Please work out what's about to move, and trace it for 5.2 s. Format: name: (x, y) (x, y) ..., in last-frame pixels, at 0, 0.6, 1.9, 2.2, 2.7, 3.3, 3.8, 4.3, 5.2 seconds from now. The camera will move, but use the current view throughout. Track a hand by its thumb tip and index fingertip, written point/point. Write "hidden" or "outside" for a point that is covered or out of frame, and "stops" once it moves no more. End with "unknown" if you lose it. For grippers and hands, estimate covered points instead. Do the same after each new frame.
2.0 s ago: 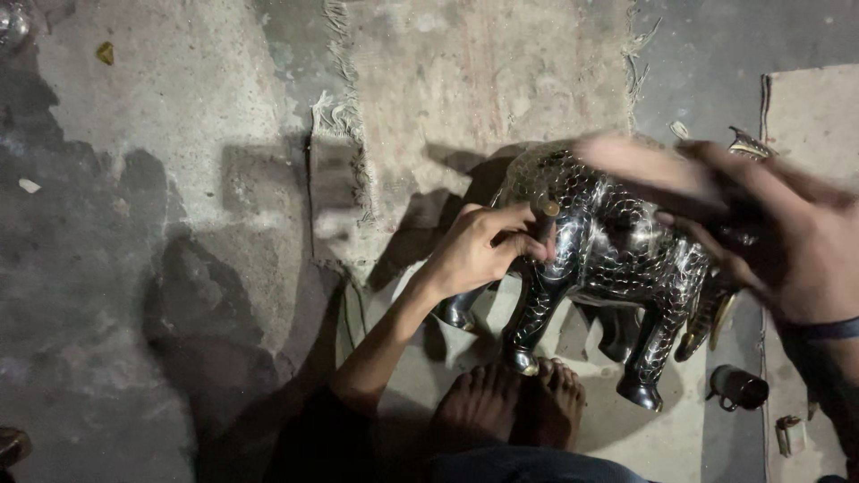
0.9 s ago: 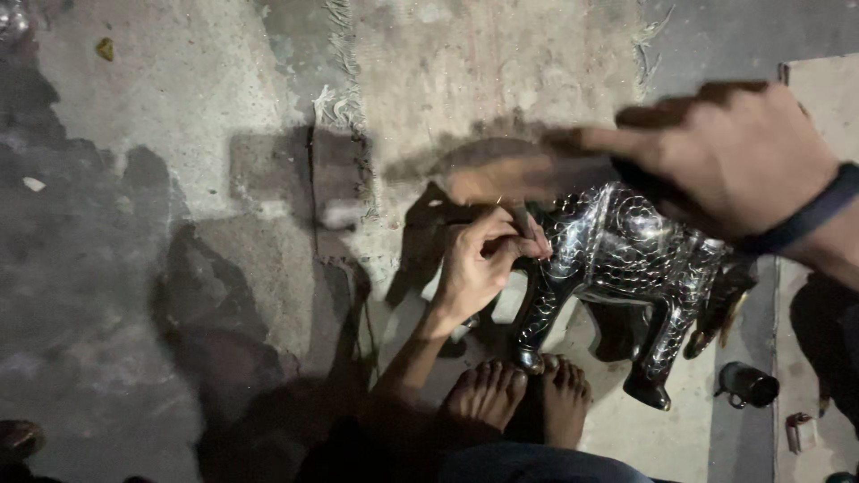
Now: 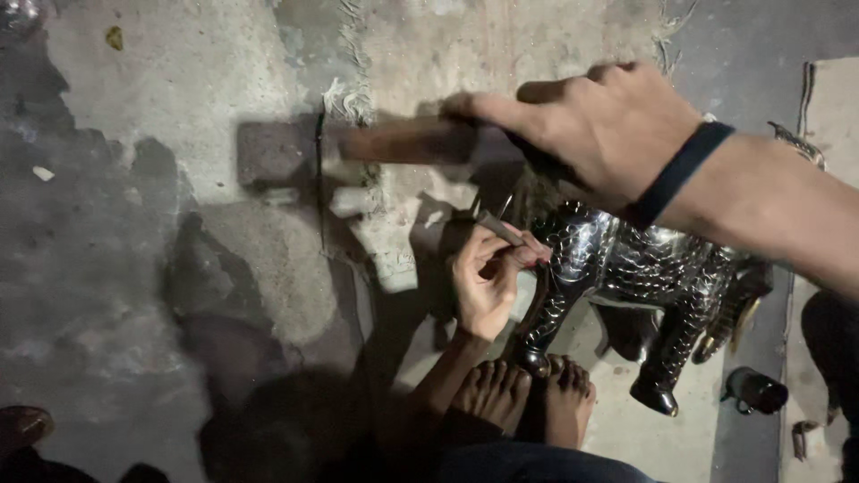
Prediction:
wooden mallet stick: (463, 145) (534, 104) (651, 213) (688, 250) (701, 298) (747, 211) (653, 169) (597, 199) (528, 192)
small metal chisel: (505, 231) (513, 226) (571, 247) (583, 257) (581, 281) (552, 238) (560, 240) (554, 249) (537, 244)
left hand: (518, 253)/(519, 237) (537, 244)/(528, 229) (558, 251)/(578, 241) (548, 256)/(568, 259) (540, 269)/(571, 277) (548, 250)/(561, 253) (551, 249)/(570, 244) (552, 253)/(571, 252) (524, 261)/(542, 255)
right hand: (562, 139)/(513, 119) (589, 174)/(567, 79) (700, 253)/(677, 186) (742, 309)/(774, 246) (735, 319)/(753, 261) (733, 259)/(772, 237) (703, 204)/(702, 168) (681, 202)/(658, 166) (636, 177)/(571, 136)

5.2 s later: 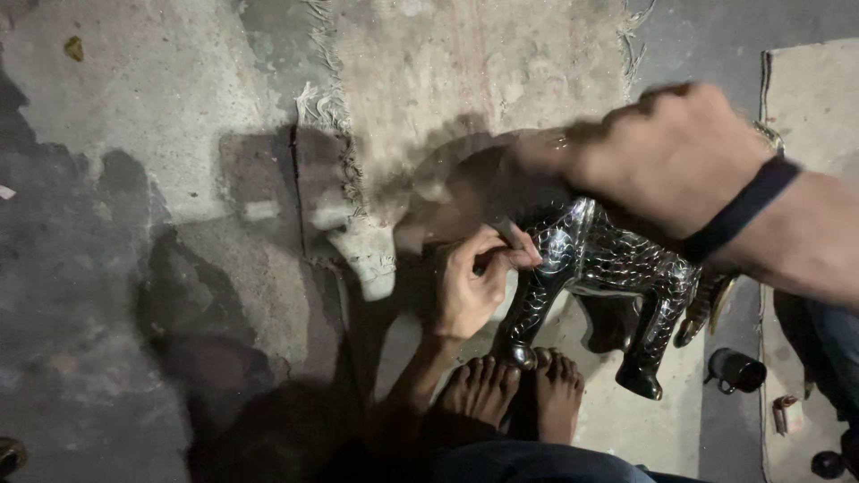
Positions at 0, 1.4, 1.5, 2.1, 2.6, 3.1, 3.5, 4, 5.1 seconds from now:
wooden mallet stick: (503, 188) (476, 206) (445, 196) (678, 81) (608, 132) (571, 157) (585, 197) (663, 147) (804, 284)
small metal chisel: (515, 239) (486, 252) (479, 250) (513, 225) (514, 231) (513, 225) (526, 232) (540, 234) (563, 265)
left hand: (504, 256)/(520, 249) (505, 260)/(497, 250) (506, 259)/(497, 251) (526, 242)/(525, 233) (507, 246)/(521, 240) (510, 243)/(525, 234) (524, 244)/(535, 239) (530, 244)/(545, 240) (545, 272)/(571, 258)
right hand: (605, 169)/(542, 131) (578, 180)/(566, 159) (554, 164)/(480, 144) (660, 131)/(705, 67) (626, 178)/(650, 109) (638, 179)/(587, 97) (654, 190)/(606, 133) (691, 226)/(668, 181) (728, 297)/(719, 250)

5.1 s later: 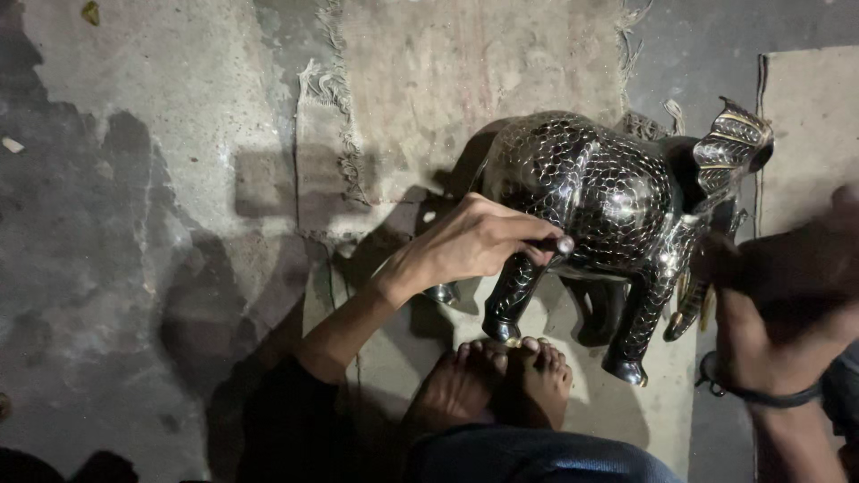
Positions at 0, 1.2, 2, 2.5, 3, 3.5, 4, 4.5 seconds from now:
wooden mallet stick: (792, 262) (669, 129) (637, 65) (546, 141) (549, 176) (541, 178) (551, 181) (593, 126)
small metal chisel: (553, 244) (500, 212) (507, 211) (506, 214) (509, 220) (508, 223) (512, 228) (506, 219)
left hand: (535, 252)/(561, 237) (504, 222)/(510, 220) (503, 228)/(515, 224) (495, 231)/(513, 225) (502, 232)/(516, 225) (503, 235)/(512, 232) (509, 233)/(518, 236) (505, 228)/(512, 229)
right hand: (717, 279)/(707, 227) (664, 194)/(685, 138) (661, 145)/(608, 71) (632, 141)/(566, 109) (638, 156)/(570, 116) (619, 163)/(543, 116) (619, 174)/(544, 134) (665, 135)/(633, 39)

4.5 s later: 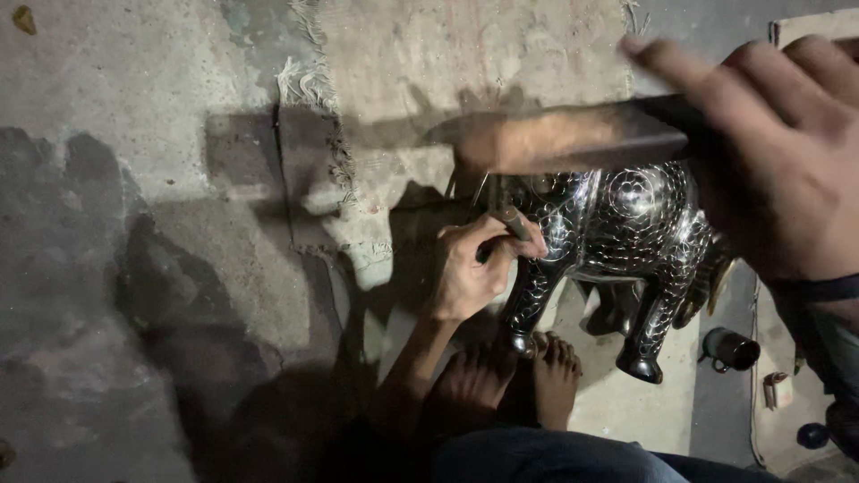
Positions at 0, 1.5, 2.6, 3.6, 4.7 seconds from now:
wooden mallet stick: (617, 134) (591, 184) (596, 123) (634, 112) (819, 182)
small metal chisel: (518, 227) (519, 232) (504, 224) (514, 224) (486, 221)
left hand: (517, 236)/(526, 238) (516, 241)/(527, 244) (503, 238)/(515, 230) (510, 240)/(524, 233) (513, 239)/(506, 226)
right hand: (696, 140)/(668, 40) (685, 163)/(620, 127) (637, 183)/(624, 94) (628, 169)/(593, 120) (760, 197)/(798, 145)

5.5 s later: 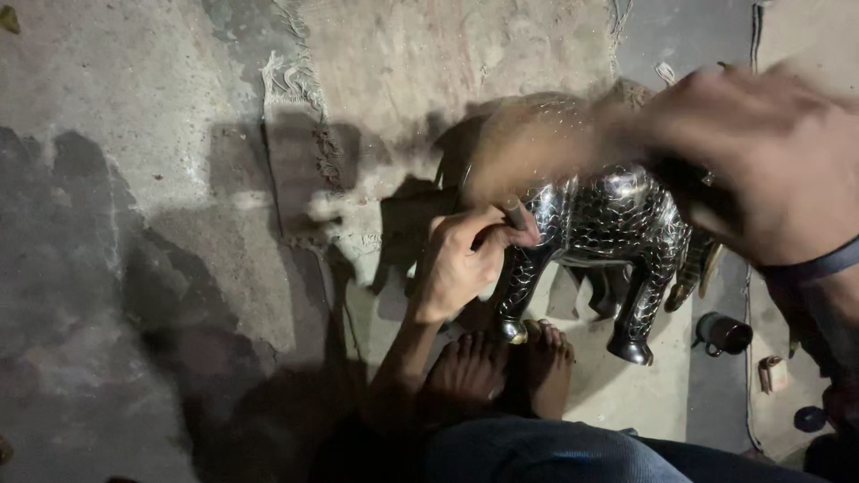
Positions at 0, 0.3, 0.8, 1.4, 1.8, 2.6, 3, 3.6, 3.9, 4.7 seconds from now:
wooden mallet stick: (591, 141) (585, 166) (535, 150) (535, 170) (662, 40) (547, 175) (556, 181) (687, 174) (696, 211) (707, 268)
small metal chisel: (518, 216) (516, 225) (495, 221) (485, 224) (491, 214) (497, 221) (521, 217) (571, 214) (586, 223) (596, 255)
left hand: (513, 225)/(528, 224) (509, 227)/(523, 223) (499, 233)/(505, 228) (507, 236)/(500, 231) (518, 232)/(509, 224) (510, 228)/(510, 222) (513, 226)/(525, 221) (535, 227)/(558, 207) (538, 232)/(578, 214) (547, 244)/(597, 238)
right hand: (650, 165)/(642, 96) (689, 168)/(634, 113) (611, 128)/(547, 91) (604, 125)/(508, 111) (654, 131)/(714, 45) (650, 124)/(566, 119) (659, 151)/(581, 126) (687, 237)/(687, 155) (683, 244)/(723, 182) (663, 278)/(695, 223)

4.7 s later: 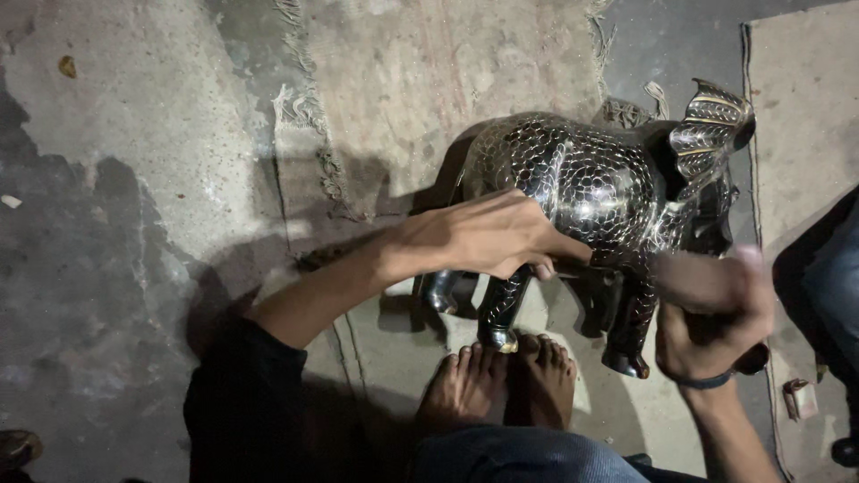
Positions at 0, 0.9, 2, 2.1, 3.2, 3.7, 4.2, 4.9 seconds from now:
wooden mallet stick: (698, 282) (733, 242) (550, 188) (531, 177) (589, 144) (520, 161) (550, 198) (597, 186)
small metal chisel: (585, 268) (470, 216) (506, 230) (501, 226) (492, 230) (493, 236) (513, 226) (518, 223)
left hand: (538, 258)/(586, 252) (507, 214)/(520, 213) (499, 238)/(510, 237) (501, 238)/(513, 236) (508, 236)/(504, 235) (502, 239)/(503, 238) (506, 234)/(518, 229) (513, 239)/(521, 242)
right hand: (659, 293)/(680, 236) (674, 273)/(713, 242) (637, 182)/(554, 148) (635, 164)/(542, 140) (627, 190)/(619, 122) (616, 168)/(570, 153) (643, 184)/(572, 147) (671, 236)/(645, 179)

